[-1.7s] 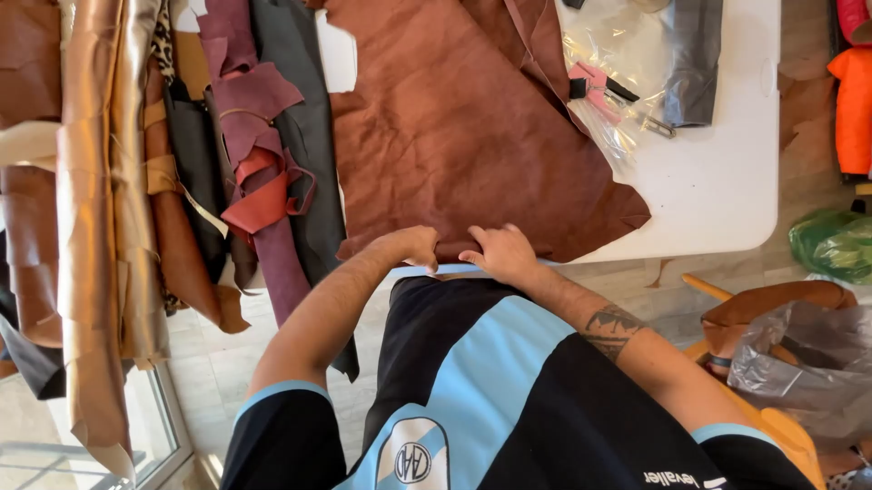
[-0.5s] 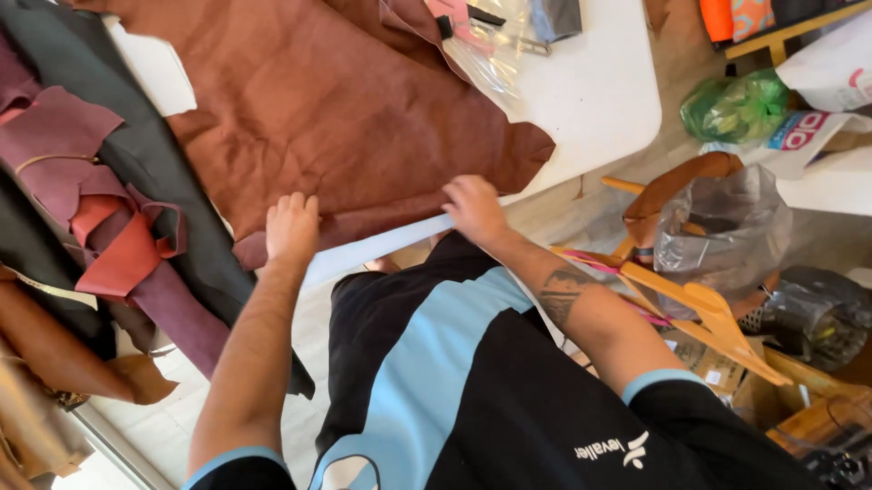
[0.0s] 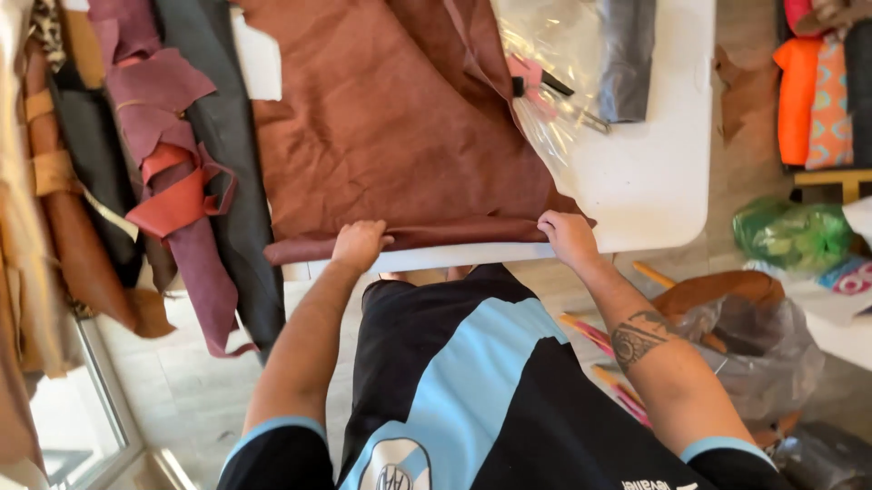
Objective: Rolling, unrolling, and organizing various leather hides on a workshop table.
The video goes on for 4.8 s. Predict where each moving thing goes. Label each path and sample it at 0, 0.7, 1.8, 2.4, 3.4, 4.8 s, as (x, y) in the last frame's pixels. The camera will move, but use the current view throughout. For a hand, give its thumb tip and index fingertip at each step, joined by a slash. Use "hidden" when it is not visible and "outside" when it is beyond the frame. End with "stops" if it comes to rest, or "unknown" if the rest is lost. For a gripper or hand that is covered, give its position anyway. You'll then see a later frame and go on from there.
reddish-brown leather hide: (395, 136) (385, 136) (364, 229) (388, 247) (387, 277) (378, 296)
left hand: (390, 239)/(381, 232) (363, 236)/(350, 233) (282, 382)/(333, 355) (310, 371)/(348, 321) (340, 382)/(347, 314) (325, 278)/(315, 307)
right hand: (539, 224)/(540, 226) (445, 242)/(449, 229) (427, 323)/(436, 290) (436, 287)/(454, 295) (438, 299)/(459, 312) (454, 256)/(468, 278)

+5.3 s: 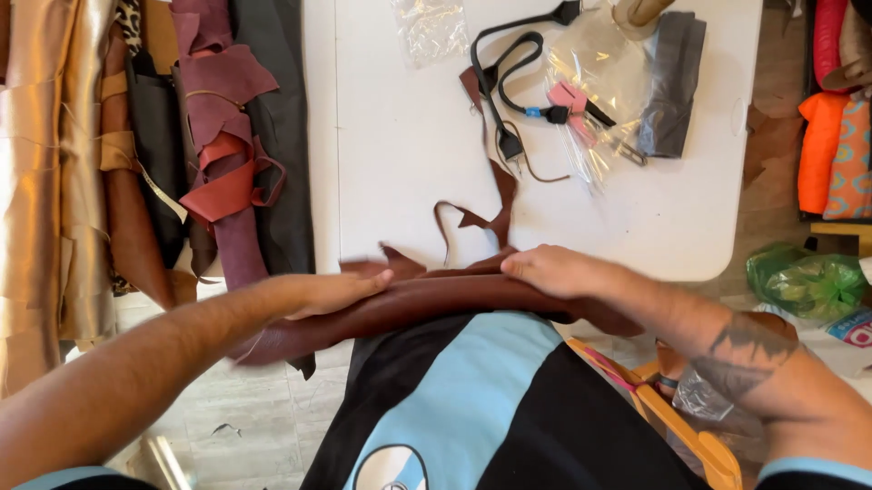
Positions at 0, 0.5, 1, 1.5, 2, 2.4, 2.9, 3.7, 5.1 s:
reddish-brown leather hide: (436, 295) (431, 298) (435, 295) (439, 295) (438, 291) (426, 290) (425, 272) (336, 231) (375, 202)
left hand: (394, 262)/(373, 290) (406, 269)/(385, 297) (412, 278)/(382, 309) (417, 278)/(384, 300) (413, 271)/(385, 293) (408, 287)/(383, 294) (387, 294)/(385, 274) (281, 296)/(293, 276) (367, 244)/(341, 212)
right hand: (496, 257)/(505, 282) (477, 255)/(500, 291) (489, 247)/(506, 287) (477, 248)/(491, 291) (481, 255)/(494, 296) (492, 243)/(495, 286) (506, 267)/(528, 279) (504, 148)/(502, 142) (442, 245)/(445, 245)

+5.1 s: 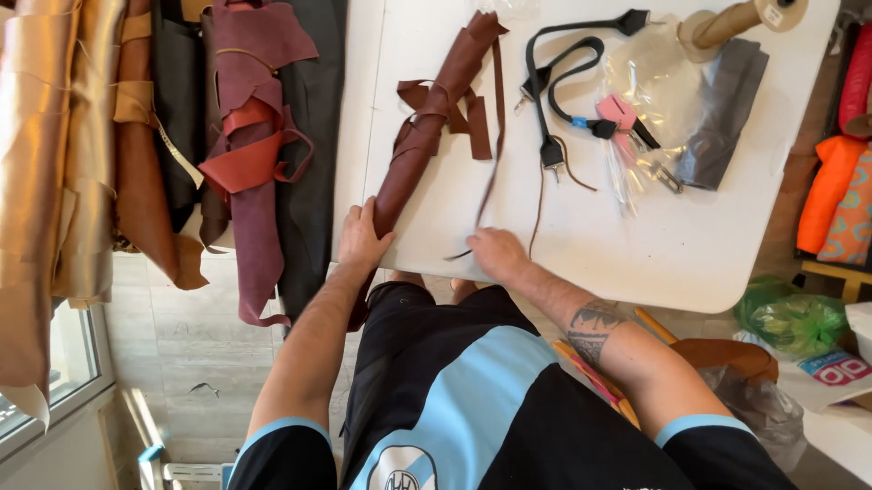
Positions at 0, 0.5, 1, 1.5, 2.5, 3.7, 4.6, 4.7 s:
reddish-brown leather hide: (398, 188) (408, 186) (416, 152) (458, 155) (463, 241) stops
thin brown leather cord: (542, 184) (542, 184) (536, 190) (481, 169) (484, 249) (441, 230) (463, 217) (461, 213)
left hand: (393, 235)/(370, 199) (393, 231)/(369, 202) (405, 182)/(398, 146) (446, 186)/(449, 143) (475, 204)/(476, 205) (437, 234)/(435, 238) (465, 209)/(456, 199) (463, 232)/(457, 211)
right hand: (471, 249)/(472, 248) (453, 201)/(459, 191) (518, 235)/(520, 239) (429, 206)/(424, 210) (514, 283)/(511, 286) (455, 239)/(465, 244) (457, 227)/(451, 221) (465, 227)/(461, 218)

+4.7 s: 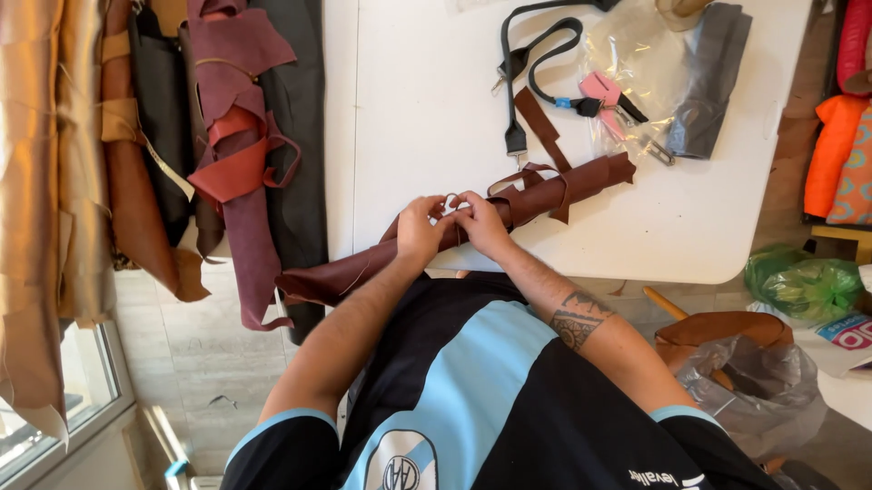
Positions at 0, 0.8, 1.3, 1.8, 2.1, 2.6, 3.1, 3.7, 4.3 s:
thin brown leather cord: (451, 203) (461, 212) (461, 211) (461, 213) (459, 223) (459, 221) (463, 234) (460, 219) (458, 222)
left hand: (453, 221)/(445, 200) (452, 235)/(456, 230) (450, 230)/(453, 228) (450, 226)/(449, 227) (450, 224)/(451, 222) (450, 224)/(453, 220) (433, 217)/(436, 219) (460, 218)/(457, 216) (456, 230)/(456, 226)
right hand: (454, 216)/(449, 207) (460, 217)/(457, 212) (461, 238)/(451, 214) (464, 229)/(458, 218) (461, 233)/(458, 215) (461, 226)/(463, 226) (492, 236)/(488, 236) (456, 229)/(456, 226) (456, 219)/(462, 219)

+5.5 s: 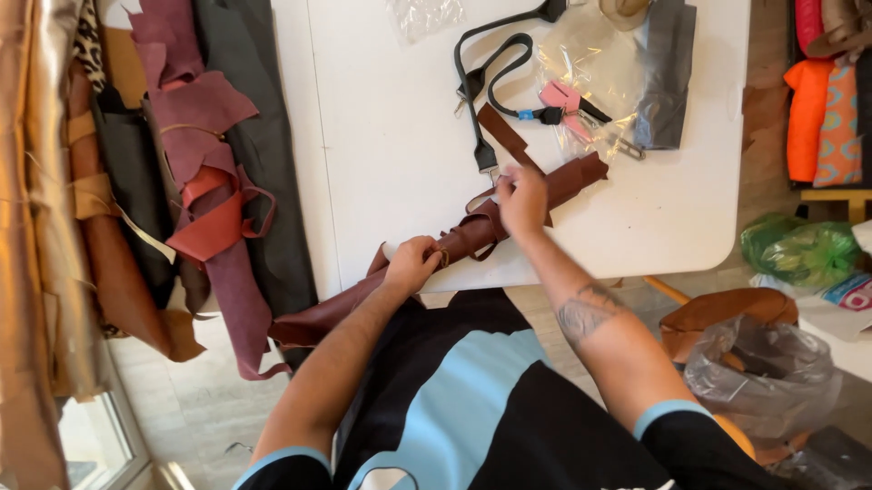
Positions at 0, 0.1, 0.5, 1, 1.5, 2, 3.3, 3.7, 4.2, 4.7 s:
reddish-brown leather hide: (450, 248) (449, 247) (447, 246) (450, 258) (449, 260) (447, 266) (445, 256) stops
thin brown leather cord: (443, 253) (442, 254) (442, 250) (442, 268) (440, 270) (443, 263) (444, 258) (447, 259) (461, 261) (456, 245)
left hand: (440, 254)/(438, 251) (439, 256)/(438, 253) (438, 255)/(438, 251) (438, 264)/(438, 260) (441, 283)/(439, 271) (438, 267)/(441, 267) (438, 253)/(440, 250) (437, 251)/(437, 249) (470, 260)/(465, 260) (444, 261)/(448, 249)
right hand: (504, 178)/(506, 172) (516, 157)/(530, 138) (508, 164)/(512, 162) (484, 238)/(482, 232) (455, 257)/(451, 256) (456, 257)/(452, 253) (441, 268)/(447, 269) (449, 265)/(444, 267) (446, 270)/(446, 273) (449, 254)/(443, 266)

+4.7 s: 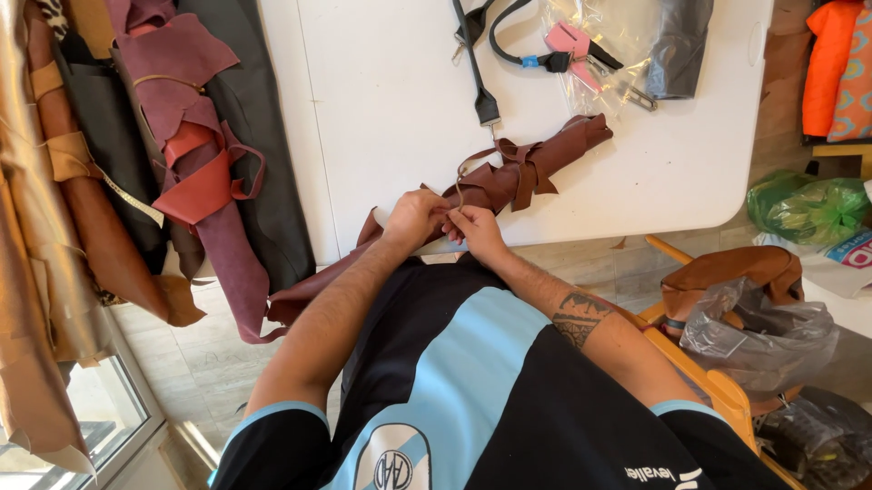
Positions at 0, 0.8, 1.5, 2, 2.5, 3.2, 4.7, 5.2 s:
thin brown leather cord: (458, 201) (441, 220) (449, 220) (446, 206) (453, 209) (433, 208) (445, 207) (443, 208)
left hand: (446, 219)/(450, 206) (441, 214)/(438, 214) (419, 204)/(415, 209) (446, 215)/(436, 220) (458, 235)/(444, 235) (442, 199)/(433, 201) (448, 208)/(446, 208) (441, 206)/(437, 207)
right hand: (451, 211)/(445, 223) (447, 233)/(439, 224) (487, 198)/(480, 207) (442, 198)/(447, 199) (462, 174)/(472, 173) (435, 215)/(426, 216) (442, 224)/(451, 213) (455, 216)/(453, 212)

